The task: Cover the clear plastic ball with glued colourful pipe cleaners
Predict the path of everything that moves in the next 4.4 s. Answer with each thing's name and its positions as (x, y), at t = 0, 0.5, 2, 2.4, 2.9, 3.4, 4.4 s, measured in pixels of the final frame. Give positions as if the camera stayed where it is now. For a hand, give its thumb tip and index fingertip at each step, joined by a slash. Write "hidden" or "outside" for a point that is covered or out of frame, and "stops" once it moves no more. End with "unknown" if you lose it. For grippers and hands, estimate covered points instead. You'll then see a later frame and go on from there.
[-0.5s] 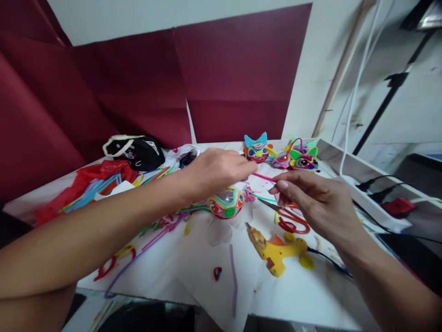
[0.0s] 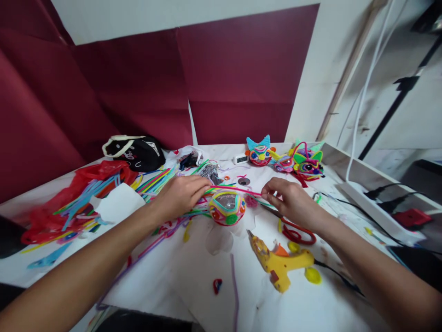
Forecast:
pink pipe cleaner: (233, 188) (226, 190) hidden (231, 196) (228, 195) (230, 194) (234, 189)
left hand: (209, 187)/(212, 188) (199, 193)/(202, 197) (203, 188)/(201, 191) (199, 192)/(202, 204) (207, 200)/(207, 202) (206, 204)/(204, 206) (205, 198)/(206, 201)
right hand: (265, 193)/(264, 198) (255, 193)/(248, 195) unknown

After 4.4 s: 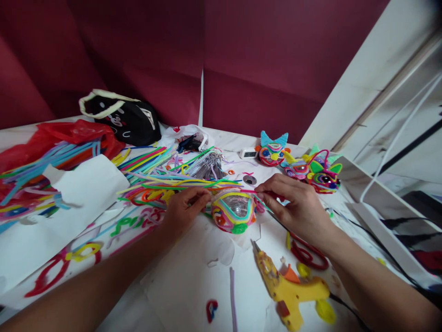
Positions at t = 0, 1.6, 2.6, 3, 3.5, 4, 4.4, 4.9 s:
pink pipe cleaner: (247, 191) (245, 191) (317, 243) stops
yellow hot glue gun: (283, 289) (283, 289) (281, 284) (276, 283) (283, 284) (277, 276) (261, 265) (261, 264)
left hand: (210, 196)/(209, 199) (220, 215)/(221, 191) (237, 228)/(225, 186) (242, 228)/(225, 180) (243, 231)/(224, 179) (234, 234)/(221, 185) (229, 233)/(224, 187) (230, 233)/(227, 188)
right hand: (263, 195)/(255, 196) (251, 194)/(239, 195) (313, 293)/(291, 273) (303, 298)/(281, 277) (312, 301)/(289, 281) (284, 284)/(273, 270) (267, 271)/(260, 260) (263, 273)/(258, 263)

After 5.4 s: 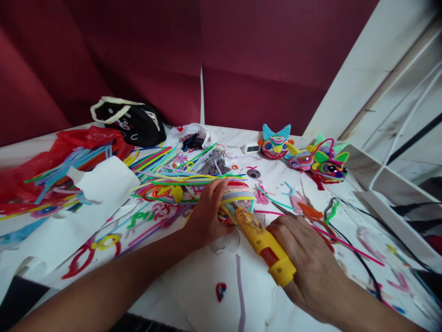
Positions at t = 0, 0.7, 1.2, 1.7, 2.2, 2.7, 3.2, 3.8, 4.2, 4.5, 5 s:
yellow hot glue gun: (266, 246) (265, 247) (268, 246) (272, 245) (270, 246) (262, 247) (268, 247) (275, 244) (277, 241) stops
right hand: (270, 254)/(265, 247) (273, 254)/(265, 251) (273, 253)/(267, 249) (277, 251)/(273, 248) (277, 252)/(271, 250) (268, 255)/(262, 249) (275, 254)/(268, 248) (281, 253)/(273, 244) (283, 251)/(279, 245) (283, 246)/(280, 242) (285, 247)/(282, 243)

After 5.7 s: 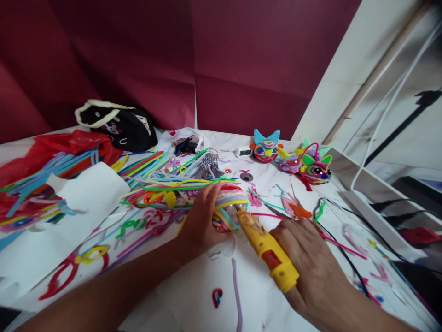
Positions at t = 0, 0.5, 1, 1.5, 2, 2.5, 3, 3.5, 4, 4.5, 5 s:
pink pipe cleaner: (318, 234) (318, 234) (318, 234) (318, 234) (318, 234) (318, 234) (261, 208) (231, 195) (226, 194) stops
clear plastic ball decorated with pipe cleaners: (229, 207) (229, 208) (230, 209) (220, 197) (222, 198) (225, 202) (226, 203) (227, 207) stops
yellow hot glue gun: (268, 250) (257, 255) (261, 264) (267, 293) stops
left hand: (229, 226)/(220, 184) (228, 226)/(221, 185) (232, 229)/(219, 184) (228, 213)/(205, 172) (230, 214)/(206, 173) (228, 221)/(211, 177) (229, 222)/(213, 179) (231, 226)/(218, 182) (230, 226)/(219, 184) (230, 228)/(221, 185) (220, 207)/(225, 191)
right hand: (273, 258)/(267, 251) (265, 264)/(257, 254) (265, 270)/(257, 251) (292, 303)/(266, 281) (280, 208)/(272, 208) (264, 200)/(260, 202) (264, 210)/(262, 212) (246, 200)/(246, 203) (238, 199)/(239, 202) (238, 202)/(237, 205) (238, 203)/(238, 207)

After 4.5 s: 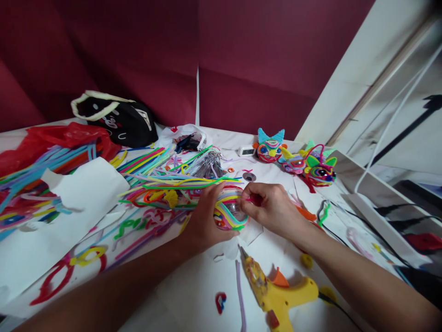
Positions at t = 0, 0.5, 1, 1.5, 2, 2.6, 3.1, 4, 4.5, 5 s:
pink pipe cleaner: (249, 199) hidden hidden (291, 193) (297, 192) (302, 192) (310, 202) (332, 208) (338, 208) (340, 212)
left hand: (234, 229)/(226, 185) (225, 208)/(231, 192) (224, 205)/(229, 193) (224, 205)/(228, 193) (223, 204)/(227, 192) (223, 204)/(227, 193) (222, 202)/(226, 192) (230, 197)/(227, 190) (243, 197)/(238, 189) (246, 197)/(238, 189)
right hand: (244, 204)/(243, 206) (244, 205)/(244, 209) (247, 207)/(246, 211) (254, 207)/(254, 209) (253, 208)/(255, 209) (249, 207)/(254, 207) (249, 205)/(254, 205) stops

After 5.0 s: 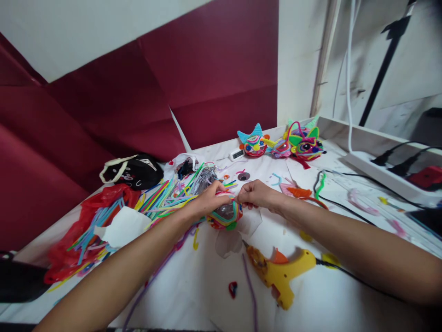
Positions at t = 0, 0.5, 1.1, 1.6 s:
left hand: (231, 198)/(225, 194) (231, 199)/(225, 194) (219, 206)/(222, 191) (230, 227)/(228, 197)

